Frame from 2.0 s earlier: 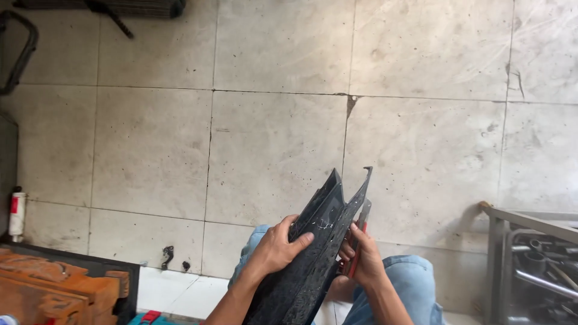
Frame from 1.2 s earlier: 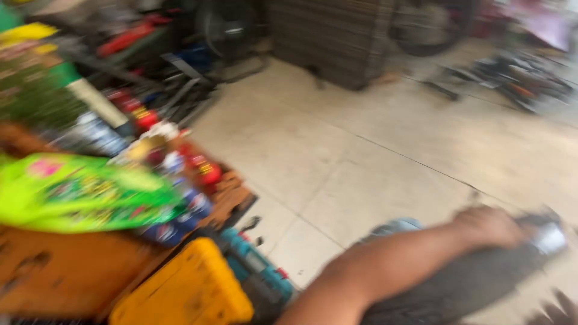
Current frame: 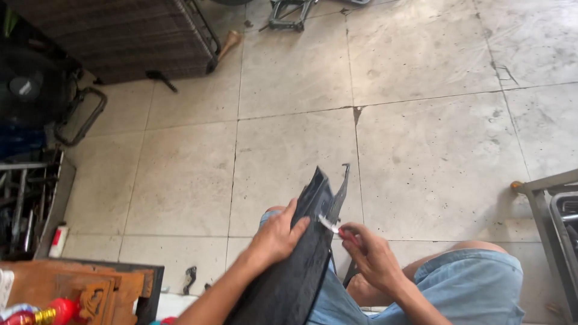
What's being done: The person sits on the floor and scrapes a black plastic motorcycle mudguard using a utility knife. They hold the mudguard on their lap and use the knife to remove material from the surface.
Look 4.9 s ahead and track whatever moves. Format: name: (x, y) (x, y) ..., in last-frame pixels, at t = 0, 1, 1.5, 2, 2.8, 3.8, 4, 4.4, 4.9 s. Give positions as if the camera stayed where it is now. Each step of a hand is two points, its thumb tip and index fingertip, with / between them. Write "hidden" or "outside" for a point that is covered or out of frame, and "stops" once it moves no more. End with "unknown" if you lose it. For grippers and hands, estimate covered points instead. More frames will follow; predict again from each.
black plastic motorcycle mudguard: (287, 284) (298, 253) (302, 243) (308, 248) (305, 257) (308, 265) (316, 270) (310, 256) (308, 257)
red-handled utility knife: (346, 235) (444, 289) (426, 292) (426, 294) (423, 287) (428, 282) (491, 290) (467, 316) (425, 294)
left hand: (307, 218)/(291, 197) (401, 283)/(425, 214) (392, 284)/(418, 219) (416, 294)/(421, 230) (417, 294)/(393, 227) (431, 283)/(380, 235) (433, 284)/(388, 243) (402, 280)/(406, 219) (408, 292)/(417, 223)
right hand: (346, 243)/(345, 227) (442, 299)/(450, 280) (421, 301)/(430, 282) (421, 304)/(427, 287) (416, 297)/(423, 282) (427, 288)/(433, 277) (477, 286)/(485, 279) (471, 307)/(473, 294) (413, 296)/(423, 284)

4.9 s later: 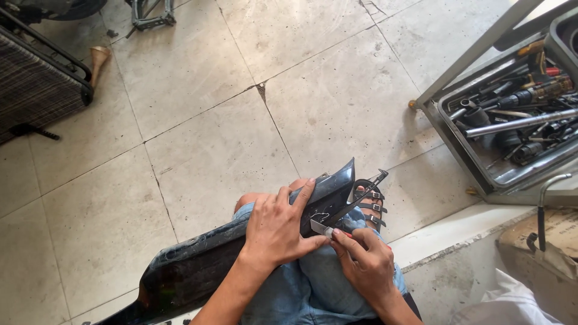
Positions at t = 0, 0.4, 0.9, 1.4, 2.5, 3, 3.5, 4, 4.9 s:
black plastic motorcycle mudguard: (219, 257) (221, 247) (227, 252) (228, 251) (230, 253) (230, 252) (230, 259) (228, 260) (231, 265)
red-handled utility knife: (340, 236) (340, 234) (345, 224) (377, 199) (350, 226) (343, 231) (348, 227) (342, 229) (346, 218)
left hand: (324, 242)/(310, 177) (328, 238)/(307, 179) (336, 224)/(297, 180) (345, 217)/(297, 193) (340, 230)/(311, 175) (335, 236)/(311, 175) (338, 231)/(301, 183) (334, 236)/(307, 182) (342, 218)/(291, 194)
right hand: (333, 242)/(335, 229) (336, 242)/(337, 227) (340, 231)/(341, 216) (368, 209)/(372, 198) (345, 232)/(347, 218) (340, 239)/(340, 224) (343, 236)/(344, 221) (338, 238)/(338, 224) (343, 226)/(346, 212)

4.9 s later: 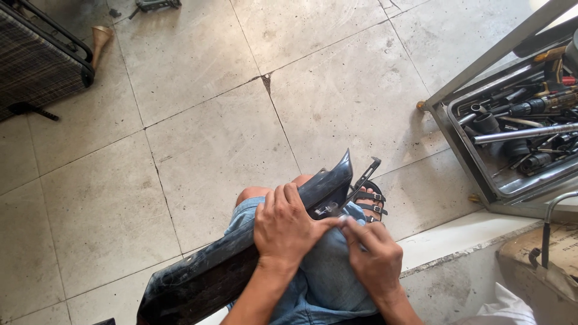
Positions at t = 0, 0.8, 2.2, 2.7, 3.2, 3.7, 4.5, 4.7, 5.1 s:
red-handled utility knife: (348, 223) (350, 227) (342, 239) (340, 237) (341, 242) (369, 248) (339, 232) (361, 212) (411, 212)
left hand: (343, 223)/(292, 196) (317, 243)/(300, 181) (331, 240)/(314, 189) (331, 241)/(313, 189) (337, 247)/(315, 189) (322, 241)/(312, 187) (317, 241)/(308, 187) (320, 243)/(308, 189) (327, 245)/(318, 187)
right hand: (344, 231)/(348, 217) (346, 233)/(349, 219) (338, 248)/(341, 231) (337, 245)/(341, 231) (340, 249)/(342, 236) (350, 247)/(358, 227) (333, 218)/(337, 212) (353, 201)/(359, 198) (398, 223)/(414, 190)

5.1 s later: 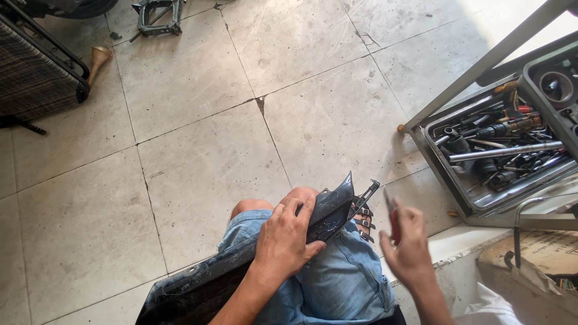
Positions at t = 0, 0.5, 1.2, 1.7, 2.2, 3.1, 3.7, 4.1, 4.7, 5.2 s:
black plastic motorcycle mudguard: (226, 274) (223, 271) (226, 264) (329, 214) (254, 235) (239, 254) (242, 251) (246, 248) stops
red-handled utility knife: (395, 219) (340, 248) (346, 239) (352, 231) (354, 230) (351, 239) (353, 238) (355, 233) (352, 239) (356, 236)
left hand: (320, 249)/(311, 194) (319, 254)/(314, 187) (336, 245)/(313, 191) (326, 222)/(321, 191) (341, 235)/(321, 189) (345, 243)/(321, 193) (348, 240)/(320, 193) (352, 236)/(317, 195) (350, 242)/(324, 191) (354, 241)/(325, 193)
right hand: (384, 230)/(397, 198) (341, 262)/(342, 240) (345, 248)/(345, 234) (359, 237)/(357, 226) (359, 240)/(358, 228) (355, 252)/(351, 235) (357, 250)/(354, 233) stops

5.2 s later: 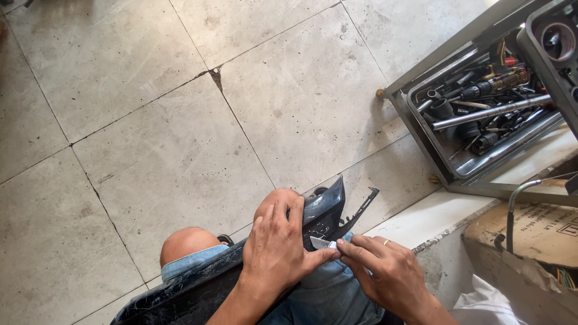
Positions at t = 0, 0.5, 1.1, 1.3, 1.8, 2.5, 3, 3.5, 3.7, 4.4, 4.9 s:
black plastic motorcycle mudguard: (214, 284) (221, 277) (222, 280) (212, 284) (214, 284) (220, 278) (216, 280) (208, 287) (209, 290) (204, 298) (198, 298)
red-handled utility knife: (340, 246) (348, 238) (354, 241) (342, 247) (343, 238) (350, 232) (355, 240) (381, 229) (386, 225) (361, 232) (380, 210)
left hand: (339, 258)/(302, 200) (347, 245)/(296, 201) (347, 249)/(298, 198) (332, 253)/(301, 200) (338, 246)/(298, 206) (347, 238)/(298, 208) (346, 249)/(300, 201) (327, 244)/(299, 200) (319, 224)/(298, 195) (307, 206)/(300, 182) (280, 198)/(272, 185)
right hand: (344, 259)/(341, 242) (351, 249)/(348, 234) (354, 250)/(353, 234) (344, 258)/(342, 241) (345, 250)/(343, 234) (351, 242)/(348, 230) (353, 249)/(354, 234) (375, 239)/(379, 223) (390, 231)/(383, 220) (367, 237)/(369, 226) (376, 226)/(377, 207)

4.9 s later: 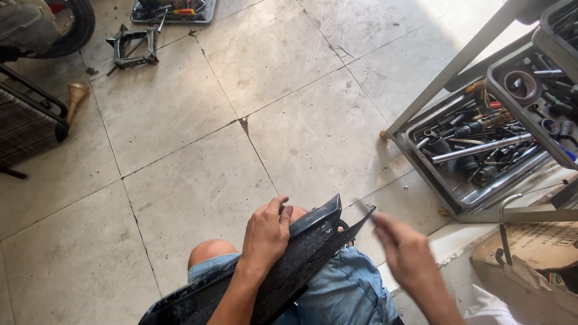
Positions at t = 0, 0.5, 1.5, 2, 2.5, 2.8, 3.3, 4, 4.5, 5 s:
black plastic motorcycle mudguard: (224, 291) (211, 305) (227, 281) (230, 279) (230, 280) (233, 280) (233, 282) stops
red-handled utility knife: (377, 219) (340, 250) (328, 227) (330, 227) (333, 230) (332, 224) (333, 222) (339, 221) (344, 223) (349, 225)
left hand: (292, 207)/(286, 199) (318, 278)/(299, 218) (321, 239)/(298, 220) (324, 240)/(298, 218) (326, 242)/(297, 221) (328, 235)/(297, 222) (329, 235)/(296, 221) (333, 234)/(298, 220) stops
right hand: (374, 232)/(375, 218) (347, 263)/(336, 247) (336, 237)/(328, 230) (339, 233)/(331, 227) (340, 236)/(332, 229) (341, 230)/(333, 223) (342, 225)/(334, 221) (346, 226)/(335, 220) (349, 228)/(340, 221) (355, 230)/(347, 223)

